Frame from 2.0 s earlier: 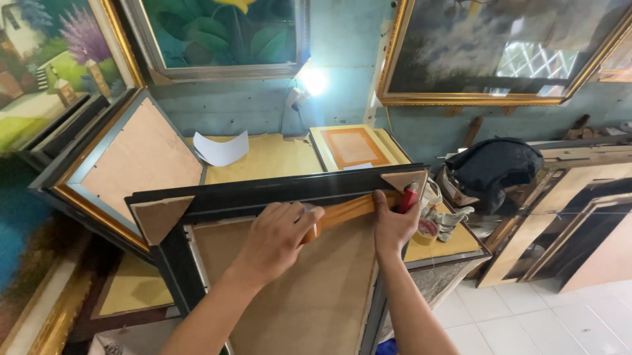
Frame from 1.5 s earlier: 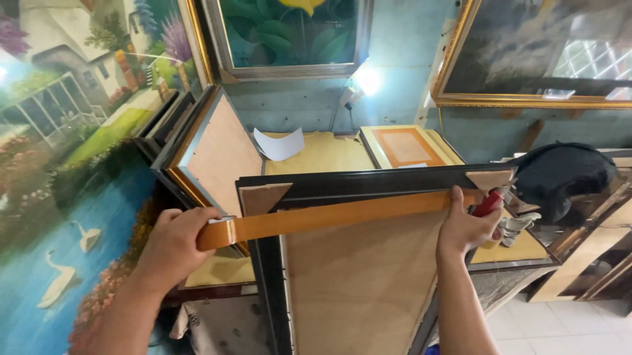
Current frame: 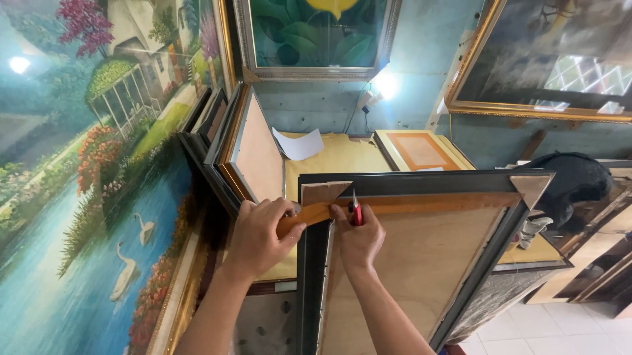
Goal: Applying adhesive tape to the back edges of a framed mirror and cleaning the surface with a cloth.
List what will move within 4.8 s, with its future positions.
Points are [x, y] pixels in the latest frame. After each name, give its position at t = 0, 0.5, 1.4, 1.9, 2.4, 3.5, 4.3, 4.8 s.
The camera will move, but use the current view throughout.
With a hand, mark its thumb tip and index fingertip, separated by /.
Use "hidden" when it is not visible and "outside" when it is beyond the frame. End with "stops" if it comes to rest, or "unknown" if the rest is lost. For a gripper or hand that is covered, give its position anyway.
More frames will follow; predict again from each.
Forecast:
red utility knife: [355, 212] [370, 213] [370, 213] [363, 208] [359, 208] [348, 216] [352, 208] [344, 216]
left hand: [308, 227]/[296, 217] [307, 216]/[298, 220] [302, 210]/[285, 211] [301, 203]/[287, 207] [316, 225]/[303, 230] [311, 220]/[301, 220] [304, 213]/[294, 211] [303, 209]/[292, 209]
right hand: [331, 208]/[349, 225] [343, 206]/[359, 223] [356, 206]/[367, 221] [347, 204]/[360, 215] [333, 205]/[351, 217] [321, 219]/[348, 220] [326, 206]/[354, 212] [325, 218]/[343, 217]

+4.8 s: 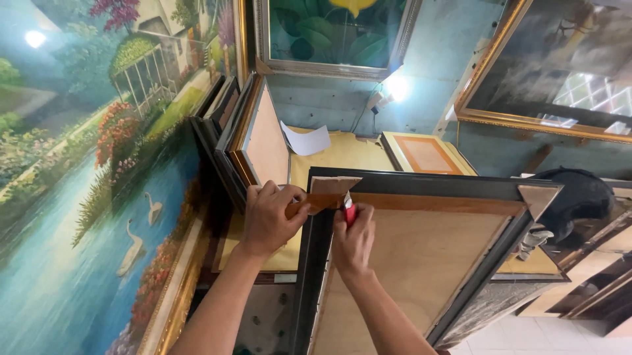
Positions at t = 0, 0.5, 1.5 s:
red utility knife: [350, 212] [321, 219] [388, 228]
left hand: [312, 202]/[301, 201] [308, 199]/[298, 198] [382, 234]/[387, 248]
right hand: [331, 213]/[349, 212] [311, 228]/[316, 236] [388, 219]/[383, 224]

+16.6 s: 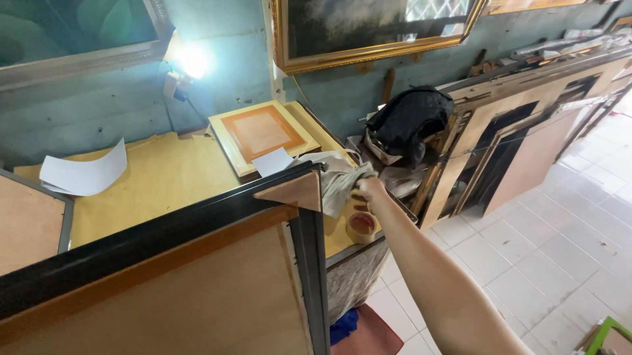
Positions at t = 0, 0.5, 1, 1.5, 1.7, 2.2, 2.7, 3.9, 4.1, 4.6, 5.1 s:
roll of brown adhesive tape: hidden hidden hidden [88, 334] [77, 350] [138, 354] [143, 332] [194, 296] [209, 292] [227, 274] [189, 263]
red utility knife: hidden hidden [190, 334] [153, 311] [173, 297] [184, 335] [219, 301] [265, 270] [278, 257] [319, 231] [364, 207]
off-white cleaning cloth: [339, 182] [335, 180] [334, 203] stops
right hand: [353, 187]/[358, 185] [353, 149]/[348, 171] [238, 232]/[255, 264] [167, 325]/[135, 320] [167, 294]/[153, 307] outside/[154, 306] outside/[188, 298] [229, 296]/[235, 274] [247, 278]/[249, 250] [293, 257]/[288, 244] [336, 203]/[338, 204]

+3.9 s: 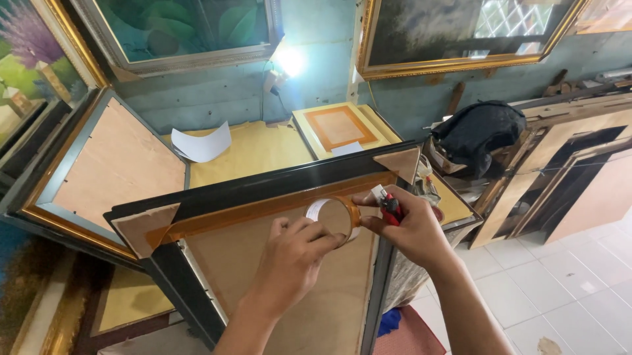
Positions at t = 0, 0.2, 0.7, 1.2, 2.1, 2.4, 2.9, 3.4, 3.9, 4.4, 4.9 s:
roll of brown adhesive tape: [333, 219] [342, 219] [356, 209] [323, 200] [331, 198] stops
red utility knife: [390, 206] [398, 200] [421, 192] [452, 185] [442, 169] [445, 168] [445, 169] [442, 168] [430, 166] [427, 168] [420, 172]
left hand: [321, 254]/[343, 243] [324, 250]/[349, 241] [362, 234]/[364, 217] [337, 216]/[330, 192] [344, 204]/[337, 187] [343, 200]/[338, 184] [346, 202]/[341, 184] [344, 202]/[340, 186] [345, 203]/[340, 186] [345, 206]/[341, 190] [345, 201]/[344, 187]
right hand: [362, 220]/[366, 206] [372, 212]/[375, 193] [399, 209]/[393, 201] [430, 178]/[427, 181] [418, 167]/[429, 153] [419, 165]/[431, 153] [419, 166]/[432, 155] [418, 165]/[429, 159] [420, 149]/[419, 168] [411, 163]/[412, 169] [391, 172]/[413, 174]

